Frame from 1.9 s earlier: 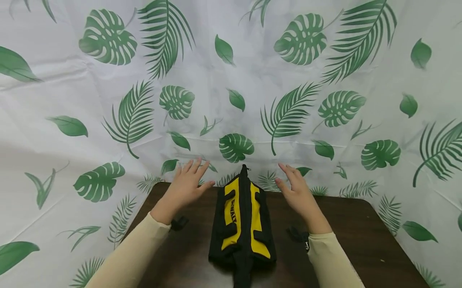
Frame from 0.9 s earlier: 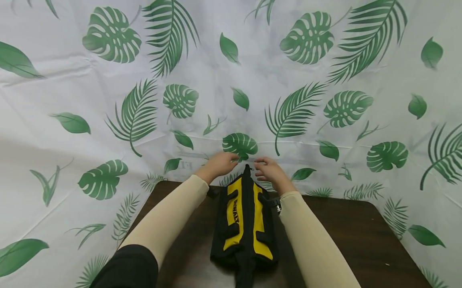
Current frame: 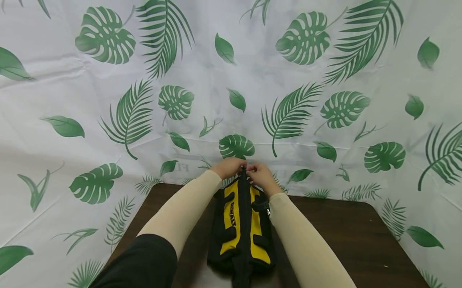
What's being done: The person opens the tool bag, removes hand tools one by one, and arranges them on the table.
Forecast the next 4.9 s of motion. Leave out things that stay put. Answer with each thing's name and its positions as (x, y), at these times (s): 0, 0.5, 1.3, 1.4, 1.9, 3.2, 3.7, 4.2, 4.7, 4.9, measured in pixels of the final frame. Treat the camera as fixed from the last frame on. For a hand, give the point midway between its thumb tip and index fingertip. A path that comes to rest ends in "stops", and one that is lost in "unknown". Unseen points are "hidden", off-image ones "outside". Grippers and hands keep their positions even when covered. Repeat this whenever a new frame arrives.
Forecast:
left hand: (247, 169) (246, 169) (245, 170) (244, 170) (244, 170) (242, 172) (244, 184) (238, 214) stops
right hand: (248, 171) (249, 173) (246, 188) (247, 192) (248, 216) (249, 287) (245, 248) (251, 214) stops

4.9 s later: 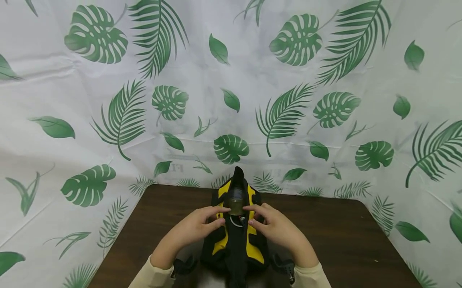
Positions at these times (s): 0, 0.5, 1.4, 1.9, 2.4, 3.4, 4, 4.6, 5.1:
left hand: (230, 216) (220, 217) (202, 196) (204, 197) (206, 196) (211, 196) (212, 197) unknown
right hand: (248, 215) (256, 216) (280, 206) (278, 206) (273, 206) (233, 179) (233, 185) (234, 192) (235, 196)

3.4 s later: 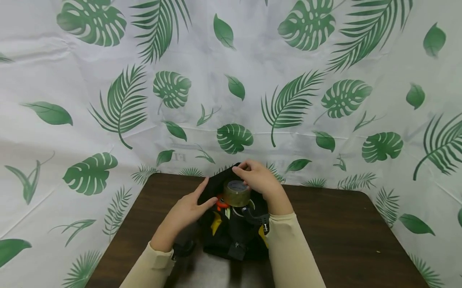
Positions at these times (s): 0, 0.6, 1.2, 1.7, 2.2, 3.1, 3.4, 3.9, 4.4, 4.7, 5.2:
roll of clear packing tape: (237, 193) (235, 194) (235, 194) (231, 195) (227, 198) (232, 192) (244, 191) (278, 182) (312, 186) (313, 199) (309, 205)
right hand: (237, 171) (237, 176) (238, 183) (238, 187) (233, 191) (237, 185) (249, 182) (286, 178) (318, 186) (320, 195) (315, 202)

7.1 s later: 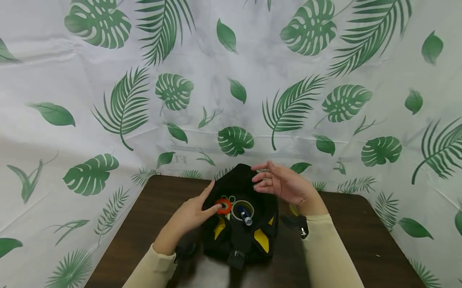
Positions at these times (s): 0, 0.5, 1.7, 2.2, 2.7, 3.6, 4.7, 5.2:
blue and white glue stick: (245, 217) (245, 217) hidden hidden (243, 203) (251, 196) (313, 189) (332, 206)
right hand: (262, 166) (234, 185) (238, 214) (239, 211) (244, 200) (254, 192) (319, 203) (336, 213)

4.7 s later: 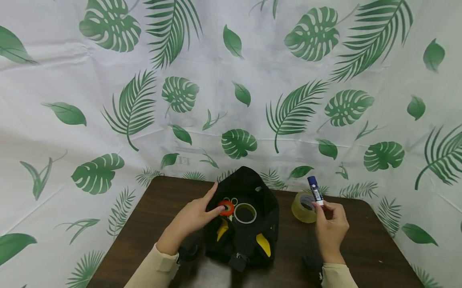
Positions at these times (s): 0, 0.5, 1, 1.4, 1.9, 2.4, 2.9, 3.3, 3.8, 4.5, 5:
blue and white glue stick: (315, 190) (334, 208) (328, 216) stops
right hand: (321, 205) (337, 215) (331, 218) (327, 218) (333, 216) (357, 217) (342, 205) (307, 184) (265, 180) (236, 183) (233, 193)

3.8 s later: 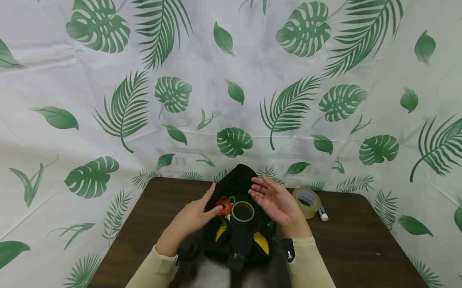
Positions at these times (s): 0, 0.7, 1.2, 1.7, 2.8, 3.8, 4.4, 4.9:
thin yellow tape roll with white core: (243, 211) (243, 211) (243, 211) (242, 212) (240, 211) (243, 191) (260, 186) (287, 187)
right hand: (260, 177) (232, 182) (230, 192) (238, 202) (239, 210) (246, 186) (271, 181) (299, 182)

